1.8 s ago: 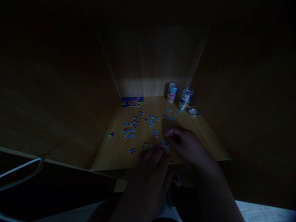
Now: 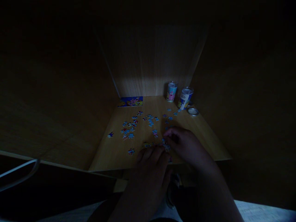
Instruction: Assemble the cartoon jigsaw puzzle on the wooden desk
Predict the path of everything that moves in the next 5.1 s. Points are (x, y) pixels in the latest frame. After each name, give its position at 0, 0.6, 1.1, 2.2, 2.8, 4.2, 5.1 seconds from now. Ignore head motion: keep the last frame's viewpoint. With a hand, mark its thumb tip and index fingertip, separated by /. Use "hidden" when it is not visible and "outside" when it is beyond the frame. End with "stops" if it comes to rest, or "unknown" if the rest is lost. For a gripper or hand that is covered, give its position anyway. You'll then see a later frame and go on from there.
partly assembled cartoon puzzle section: (157, 146) (157, 146) (157, 146) (157, 146) (157, 143) (153, 139) (153, 139)
left hand: (166, 170)/(171, 162) (166, 170)/(171, 162) (166, 170)/(172, 161) (166, 169)/(172, 162) (163, 166)/(167, 158) (158, 155)/(159, 153) (159, 155)/(159, 153)
right hand: (168, 139)/(165, 139) (167, 139)/(165, 139) (167, 139)/(165, 139) (168, 138)/(165, 139) (168, 138)/(164, 139) (169, 131)/(171, 132) (165, 134)/(166, 134)

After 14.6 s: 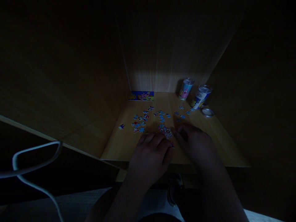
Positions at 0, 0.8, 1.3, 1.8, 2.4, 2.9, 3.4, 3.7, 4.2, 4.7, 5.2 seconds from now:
right hand: (175, 132)/(181, 137) (175, 132)/(180, 137) (175, 132)/(180, 137) (175, 132)/(180, 137) (175, 132)/(180, 137) (175, 133)/(180, 137) (175, 132)/(180, 136) (179, 132)/(179, 133) (179, 133)/(176, 133) (178, 133)/(177, 134) (180, 132)/(178, 132)

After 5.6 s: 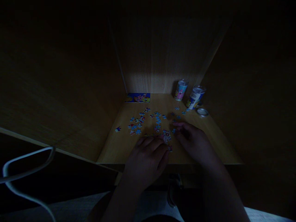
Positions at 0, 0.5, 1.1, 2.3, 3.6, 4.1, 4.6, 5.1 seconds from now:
light blue patterned puzzle piece: hidden (159, 121) hidden hidden hidden (159, 122) (160, 124) (159, 132)
left hand: (167, 152)/(169, 151) (142, 140)/(152, 135) (157, 147)/(163, 142) stops
right hand: (177, 132)/(173, 127) (178, 130)/(175, 129) (158, 128)/(152, 128) (158, 128)/(156, 126) (155, 132)/(154, 131) (161, 124)/(158, 124) (163, 125)/(160, 124) (159, 131)/(157, 132)

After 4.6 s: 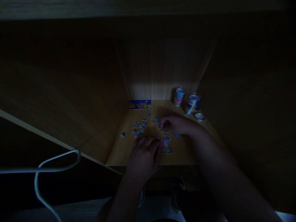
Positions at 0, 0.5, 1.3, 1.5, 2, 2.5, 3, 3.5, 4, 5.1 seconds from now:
light blue patterned puzzle piece: (161, 129) (160, 136) (159, 133) (158, 134) (157, 133) (158, 131) (159, 131) (160, 135) stops
right hand: (164, 129)/(161, 129) (161, 135)/(158, 136) (159, 131)/(154, 132) (158, 132)/(155, 134) (156, 131)/(153, 133) (159, 132)/(155, 130) (162, 132)/(157, 132) (161, 135)/(159, 135) (160, 136)/(159, 136) (178, 137)/(175, 133)

